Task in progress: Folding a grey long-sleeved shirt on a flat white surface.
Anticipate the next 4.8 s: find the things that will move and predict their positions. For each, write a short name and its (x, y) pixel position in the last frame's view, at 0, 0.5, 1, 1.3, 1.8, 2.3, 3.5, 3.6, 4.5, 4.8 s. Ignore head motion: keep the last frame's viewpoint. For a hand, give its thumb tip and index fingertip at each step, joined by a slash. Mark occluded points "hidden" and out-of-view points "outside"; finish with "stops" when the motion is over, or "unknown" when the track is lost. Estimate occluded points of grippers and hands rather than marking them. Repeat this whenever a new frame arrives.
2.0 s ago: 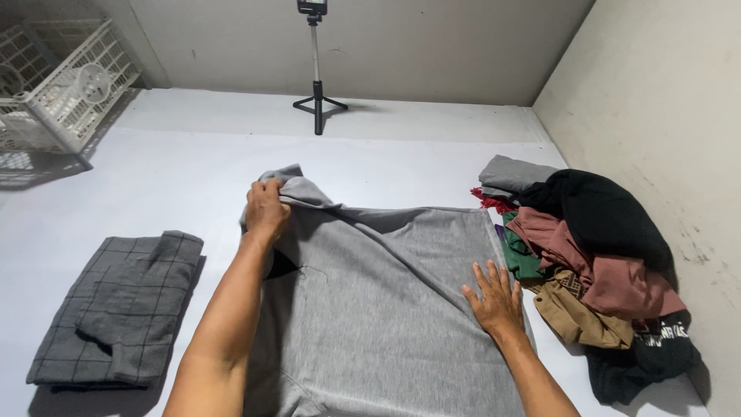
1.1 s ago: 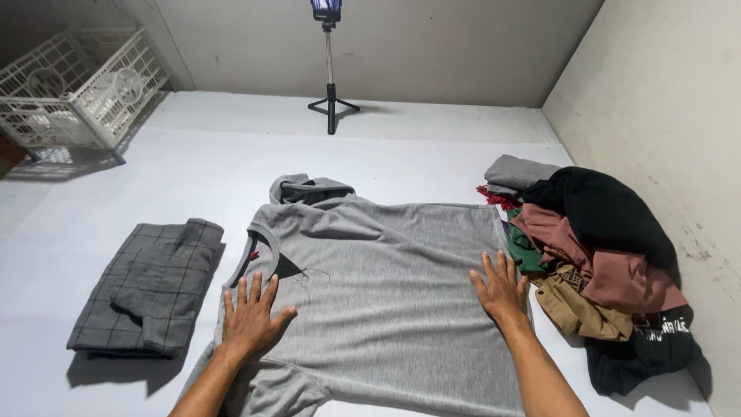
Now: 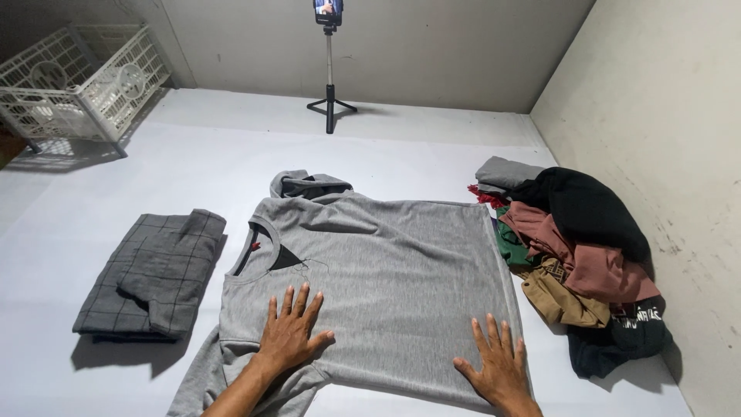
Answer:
left hand: (332, 334)/(320, 295) (333, 358)/(321, 313) (332, 363)/(320, 313) (329, 364)/(318, 315) (308, 333)/(295, 292) (305, 335)/(290, 295) (364, 341)/(355, 298) (363, 340)/(355, 298) (347, 338)/(338, 295) (345, 338)/(336, 297)
right hand: (456, 360)/(475, 325) (455, 369)/(478, 334) (461, 372)/(485, 337) (464, 372)/(489, 336) (454, 356)/(480, 320) (460, 356)/(485, 322) (434, 343)/(455, 306) (444, 343)/(466, 307) (402, 346)/(421, 307) (437, 345)/(457, 309)

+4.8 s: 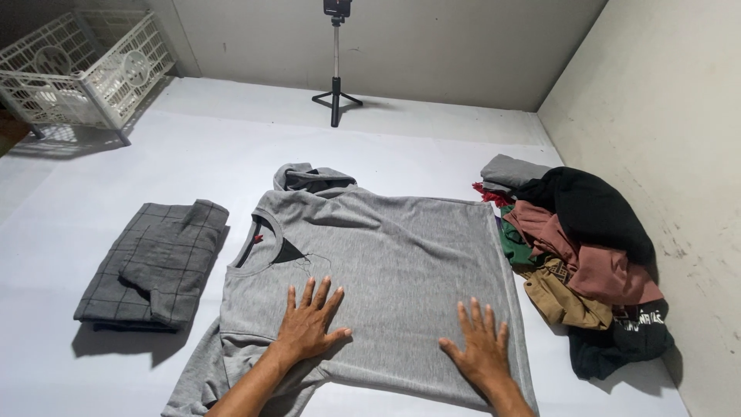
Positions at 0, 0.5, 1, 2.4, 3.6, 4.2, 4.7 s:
left hand: (349, 333)/(340, 291) (329, 332)/(319, 290) (336, 350)/(328, 305) (286, 369)/(264, 326) (222, 408)/(233, 362) (230, 416)/(239, 381) (224, 388)/(232, 351)
right hand: (440, 341)/(461, 306) (452, 333)/(481, 304) (414, 355)/(438, 315) (438, 349)/(463, 320) outside/(494, 363) (513, 398)/(504, 384) (521, 387)/(512, 371)

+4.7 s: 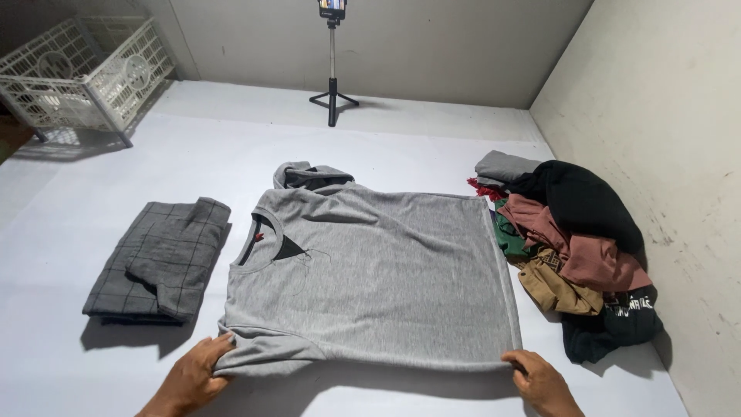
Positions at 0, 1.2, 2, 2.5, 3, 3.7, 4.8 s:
grey long-sleeved shirt: (370, 280) (373, 251) (372, 253) (375, 254) stops
left hand: (228, 372)/(235, 337) (280, 232)/(262, 215) (243, 283)/(234, 279) (277, 214)/(263, 198) (241, 294)/(227, 294) (246, 289)/(237, 293) (234, 305)/(229, 299)
right hand: (516, 370)/(508, 354) (501, 271)/(507, 272) (502, 295)/(511, 300) (507, 294)/(513, 301) (507, 295)/(512, 302) (510, 295)/(513, 309) (512, 299)/(518, 311)

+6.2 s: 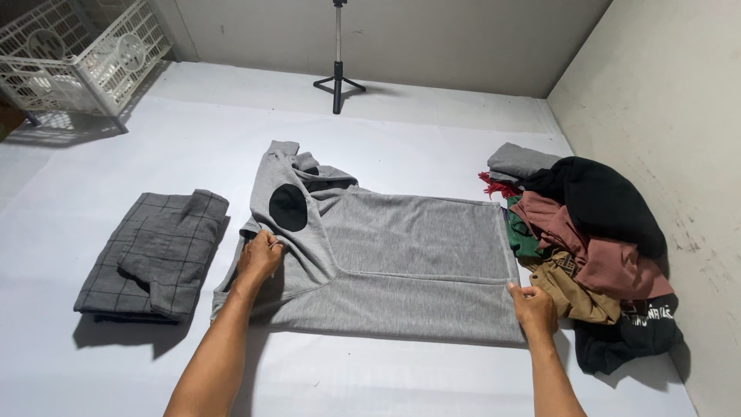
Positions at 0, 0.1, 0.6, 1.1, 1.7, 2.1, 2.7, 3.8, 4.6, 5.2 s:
grey long-sleeved shirt: (375, 266) (375, 267) (375, 267) (375, 266) (376, 267) (371, 276) (372, 272) (371, 277) (369, 284) (368, 287)
left hand: (283, 245)/(273, 246) (287, 245)/(274, 242) (289, 241)/(281, 236) (278, 238)/(268, 235) (278, 255)/(261, 248) (263, 269)/(253, 276) (263, 267)/(250, 271) (249, 289)/(233, 294) (241, 301)/(227, 310) (237, 300)/(225, 306)

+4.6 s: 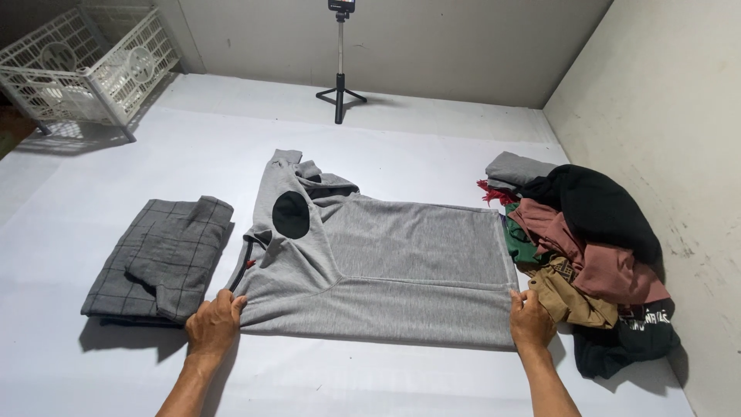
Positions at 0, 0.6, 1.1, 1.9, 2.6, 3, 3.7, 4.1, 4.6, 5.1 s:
left hand: (246, 301)/(232, 309) (243, 300)/(230, 305) (244, 303)/(229, 307) (312, 311)/(307, 276) (316, 320)/(318, 294) (313, 300)/(311, 279) (313, 332)/(303, 296) (302, 328)/(290, 301) (269, 213)/(249, 205) (268, 205)/(255, 209)
right hand: (512, 292)/(521, 300) (512, 296)/(525, 304) (511, 299)/(525, 304) (440, 316)/(454, 286) (433, 314)/(445, 286) (429, 315)/(444, 285) (448, 333)/(472, 299) (449, 337)/(475, 306) (437, 312)/(460, 287) (440, 311)/(460, 287)

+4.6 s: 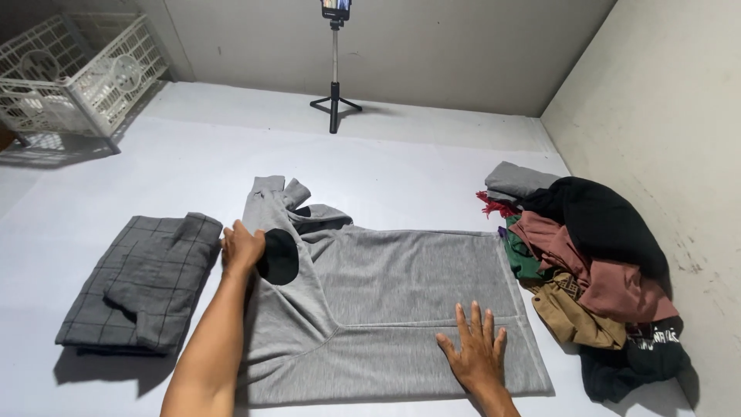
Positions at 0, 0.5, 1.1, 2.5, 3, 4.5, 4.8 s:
grey long-sleeved shirt: (380, 313) (384, 303) (373, 311) (365, 332) (365, 338) (367, 330) (365, 331)
left hand: (261, 231)/(240, 223) (260, 222)/(247, 226) (343, 245)/(343, 250) (317, 358)/(312, 335) (311, 361)/(302, 341) (308, 361)/(301, 359) (310, 363)/(301, 359)
right hand: (438, 336)/(461, 308) (440, 335)/(462, 308) (412, 287)/(416, 271) (405, 274)/(408, 267) (472, 240)/(457, 242) (484, 320)/(490, 324) (501, 311)/(499, 317)

